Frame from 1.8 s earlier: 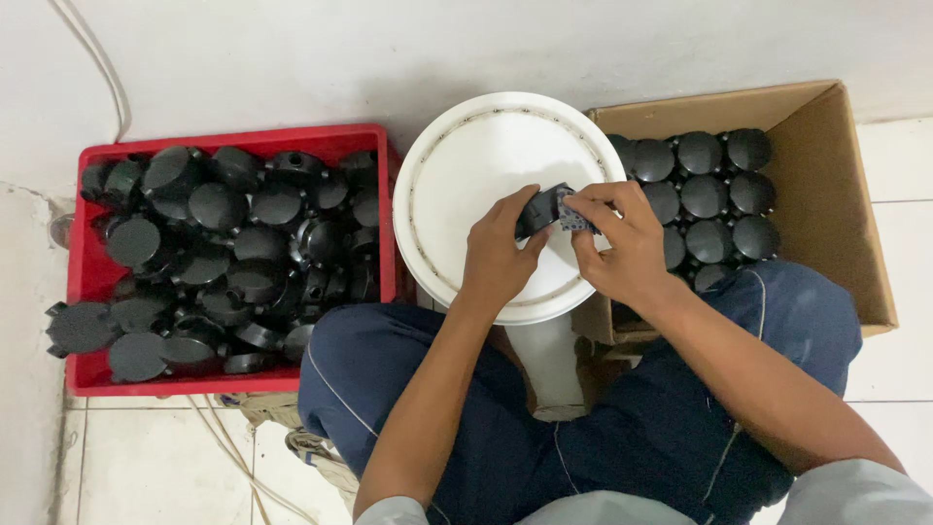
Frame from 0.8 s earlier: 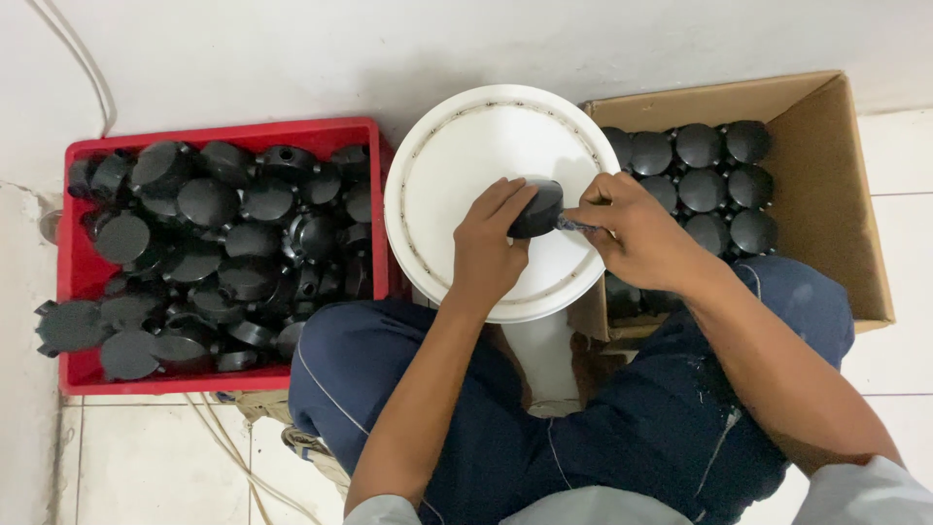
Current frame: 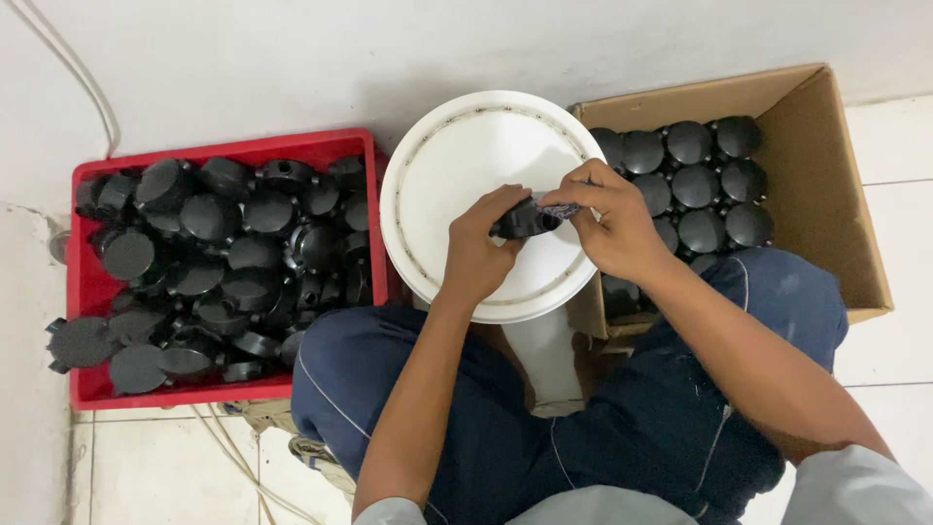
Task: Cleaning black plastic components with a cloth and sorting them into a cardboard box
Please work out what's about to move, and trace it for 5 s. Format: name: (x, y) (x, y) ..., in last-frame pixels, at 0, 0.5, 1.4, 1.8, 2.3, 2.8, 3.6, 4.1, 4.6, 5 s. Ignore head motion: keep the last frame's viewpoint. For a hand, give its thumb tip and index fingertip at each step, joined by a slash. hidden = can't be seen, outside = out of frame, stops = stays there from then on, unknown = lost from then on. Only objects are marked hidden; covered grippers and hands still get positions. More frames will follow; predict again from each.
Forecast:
small blue patterned cloth: (554, 206) (549, 204) (546, 197) (573, 184) (561, 210) (579, 219) (556, 203) (559, 193) (560, 191) (563, 205)
left hand: (524, 233)/(529, 190) (523, 223)/(507, 185) (525, 223)/(506, 191) (529, 226)/(510, 187) (524, 224)/(522, 185) (525, 218)/(537, 196) (542, 226)/(515, 199) (540, 229)/(510, 207) (536, 227)/(505, 194) (530, 220)/(498, 188)
right hand: (571, 197)/(545, 195) (563, 217)/(544, 195) (563, 205)/(540, 181) (585, 193)/(568, 177) (582, 212)/(553, 197) (583, 218)/(573, 211) (578, 205)/(550, 186) (578, 203)/(561, 179) (576, 198)/(554, 185) (570, 214)/(554, 212)

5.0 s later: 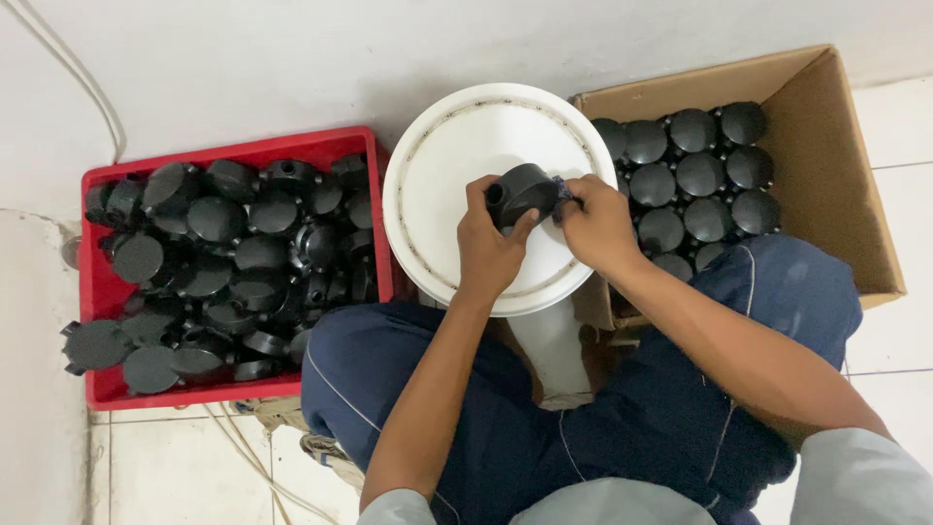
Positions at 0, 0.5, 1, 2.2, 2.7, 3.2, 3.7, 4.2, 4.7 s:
small blue patterned cloth: (564, 195) (562, 198) (562, 200) (593, 192) (543, 192) (541, 206) (529, 216) (516, 212) (497, 198)
left hand: (532, 211)/(498, 180) (532, 213)/(499, 186) (531, 207)/(496, 184) (535, 198)/(490, 172) (543, 224)/(492, 178) (539, 251)/(502, 183) (530, 248)/(481, 175) stops
right hand: (572, 205)/(555, 203) (573, 205)/(554, 203) (571, 205)/(560, 212) (600, 194)/(597, 191) (561, 194)/(542, 183) (552, 223)/(537, 214) (540, 238)/(523, 230) (530, 238)/(512, 232) (514, 212)/(500, 208)

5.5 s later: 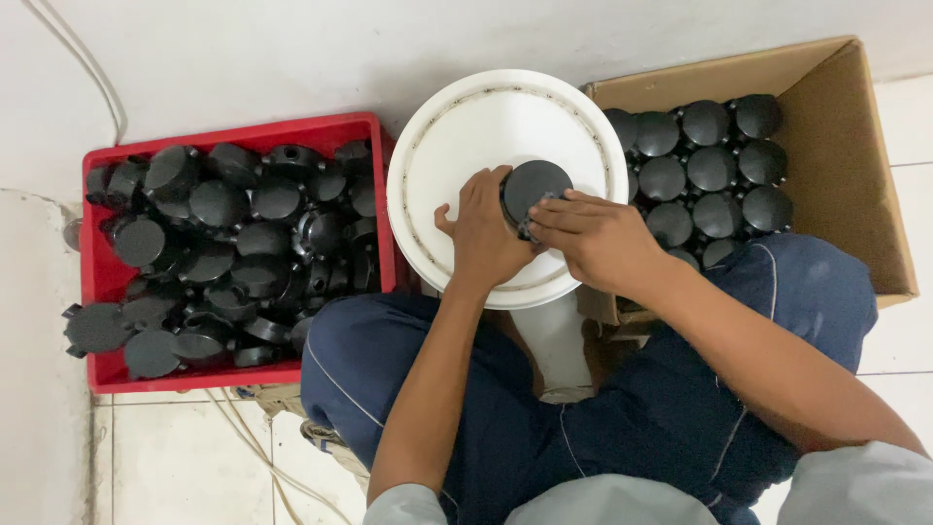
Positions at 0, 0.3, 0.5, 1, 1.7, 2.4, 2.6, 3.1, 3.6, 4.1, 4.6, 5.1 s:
black round plastic junction box: (535, 197) (541, 189) (543, 195) (535, 181) (530, 181) (532, 182) (530, 185) (518, 182) (517, 175) (553, 155) (778, 158) (682, 188)
small blue patterned cloth: (542, 209) (580, 180) (570, 171) (562, 151) (524, 201) (532, 207) (543, 221) (551, 231) (558, 231) stops
left hand: (538, 240)/(508, 171) (561, 211)/(510, 171) (537, 175)/(525, 222) (504, 170)/(499, 207) (529, 221)/(470, 148) (525, 222)/(467, 147) (528, 225)/(480, 150) (517, 234)/(477, 166) (485, 217)/(473, 186) (515, 188)/(511, 154) (723, 184)/(731, 159) (655, 201)/(632, 178)
right hand: (555, 236)/(535, 231) (608, 187)/(580, 178) (596, 177)/(567, 166) (576, 158)/(559, 143) (535, 219)/(514, 215) (541, 230)/(526, 228) (554, 251)/(538, 240) (565, 247)/(547, 237) (557, 180)/(551, 150) (562, 192)/(569, 141) (774, 218)/(799, 97) (665, 217)/(688, 163)

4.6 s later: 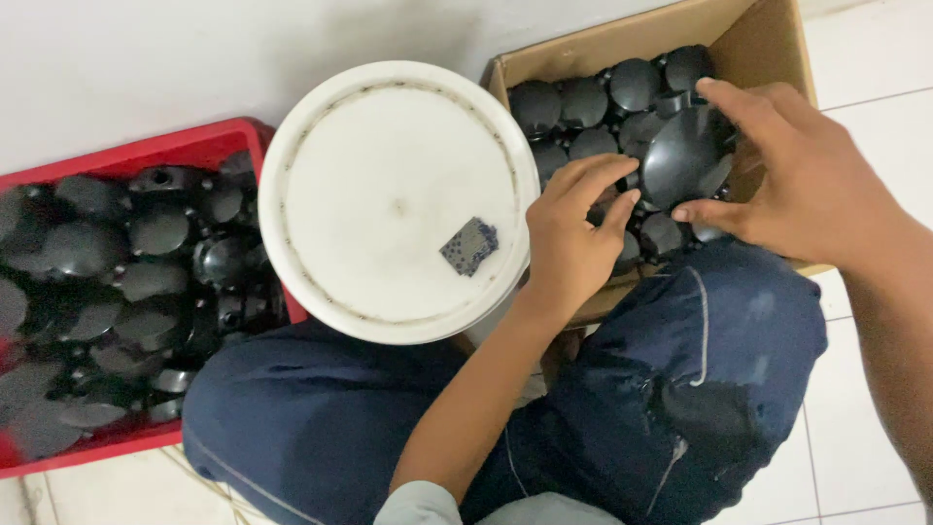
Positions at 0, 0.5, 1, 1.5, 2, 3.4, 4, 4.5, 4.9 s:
black round plastic junction box: (685, 157) (607, 169) (564, 191) (561, 191) (564, 190) hidden hidden hidden hidden
left hand: (630, 189)/(633, 164) (578, 188)/(552, 164) (578, 180)/(528, 179) (575, 179)/(531, 181) (574, 187)/(537, 178) (276, 199)/(174, 32) (63, 327)/(74, 308) (180, 296)/(201, 288) (171, 298)/(201, 280)
right hand: (689, 223)/(705, 81) (593, 203)/(613, 137) (539, 183)/(568, 124) (548, 178)/(569, 129) (542, 161)/(567, 112) (470, 144)/(454, 92) (159, 272)/(137, 250) (215, 243)/(211, 229) (211, 247)/(208, 230)

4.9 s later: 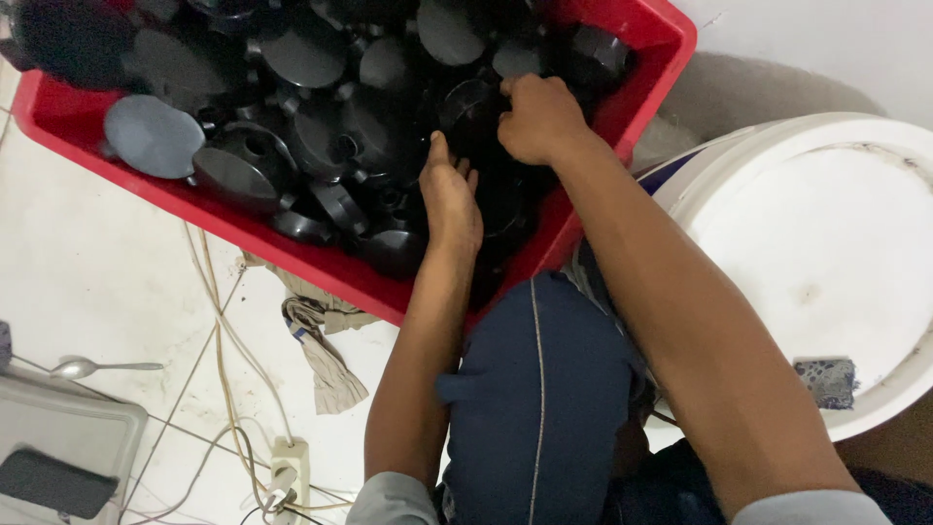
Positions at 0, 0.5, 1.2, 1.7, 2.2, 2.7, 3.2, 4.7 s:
small blue patterned cloth: (824, 382) (824, 382) (824, 382) (824, 382) (862, 388) (829, 360) (845, 326) (864, 340)
black round plastic junction box: (472, 114) (694, 125) (877, 338) (872, 354) (874, 362) (855, 367) (851, 368) (863, 371)
left hand: (434, 139)/(444, 129) (610, 160)/(614, 91) (871, 311)/(829, 284) (879, 325)/(831, 280) (805, 392)/(900, 291) (789, 400)/(881, 284) (790, 403)/(879, 279) (788, 402)/(895, 273)
right hand: (507, 117)/(503, 88) (791, 118)/(786, 105) outside/(909, 359) (904, 438)/(920, 406) (898, 426)/(898, 410) (873, 413)/(856, 387) (877, 384)/(863, 357) (896, 390)/(906, 370)

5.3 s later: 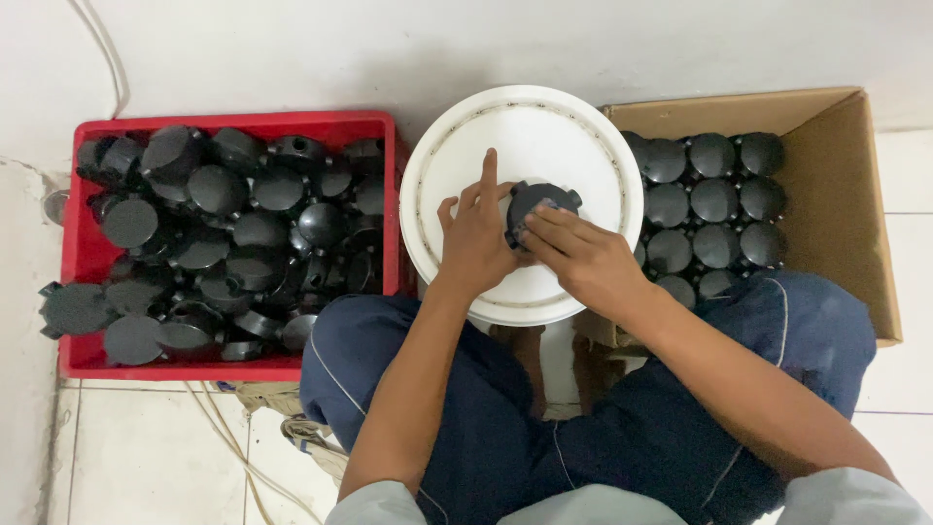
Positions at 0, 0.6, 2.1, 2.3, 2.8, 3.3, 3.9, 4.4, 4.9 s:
small blue patterned cloth: (538, 216) (547, 223) (553, 196) (532, 198) (548, 192) (576, 213) (551, 225) (531, 211) (523, 189)
left hand: (536, 260)/(490, 156) (532, 262)/(487, 156) (538, 261)/(496, 159) (527, 246)/(493, 160) (538, 258)/(503, 162) (535, 260)/(501, 160) (529, 258)/(493, 157) (522, 240)/(493, 157) (535, 255)/(496, 157)
right hand: (546, 244)/(524, 236) (545, 255)/(527, 247) (573, 213)/(555, 200) (529, 232)/(514, 222) (563, 207)/(548, 192) (582, 240)/(564, 224) (554, 254)/(536, 245) (528, 240)/(515, 239) (535, 209)/(518, 203)

